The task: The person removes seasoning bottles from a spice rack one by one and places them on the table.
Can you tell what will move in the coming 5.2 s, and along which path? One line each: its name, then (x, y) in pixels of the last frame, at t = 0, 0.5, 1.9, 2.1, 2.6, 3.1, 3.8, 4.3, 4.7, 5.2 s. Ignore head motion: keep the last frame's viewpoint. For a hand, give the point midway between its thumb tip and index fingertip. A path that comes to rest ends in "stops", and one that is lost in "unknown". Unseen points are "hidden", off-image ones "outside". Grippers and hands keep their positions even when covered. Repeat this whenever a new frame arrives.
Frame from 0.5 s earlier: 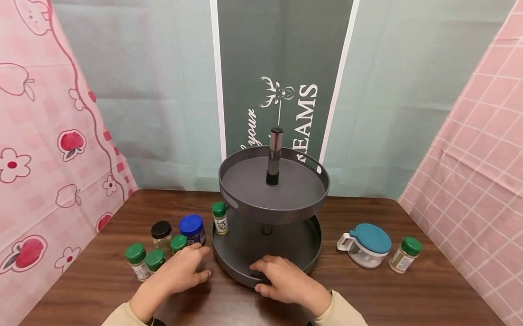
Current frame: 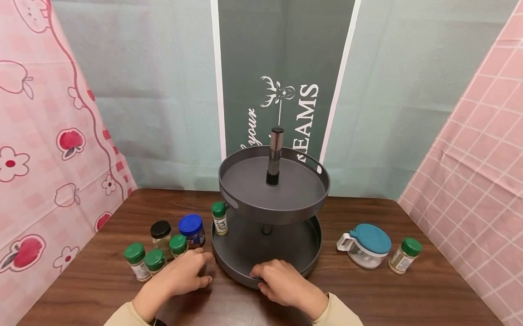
left hand: (215, 276) (218, 280) (245, 304) (250, 307) (253, 312) (250, 309) (244, 298) (243, 285) (247, 268) (247, 250)
right hand: (260, 286) (267, 287) (307, 284) (311, 282) (316, 278) (316, 277) (316, 251) (327, 248) stops

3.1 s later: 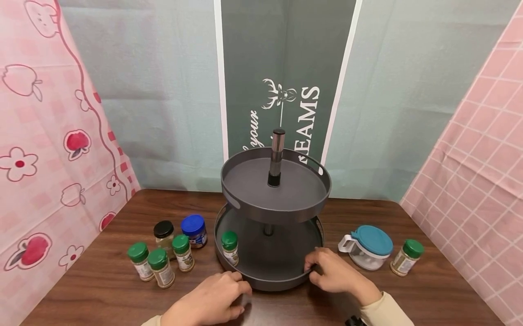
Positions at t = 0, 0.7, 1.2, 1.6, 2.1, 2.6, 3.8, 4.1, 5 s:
left hand: (252, 308) (245, 297) (245, 284) (249, 267) (249, 250) (246, 245) (248, 243) (246, 235) (240, 235)
right hand: (317, 277) (317, 252) (328, 249) stops

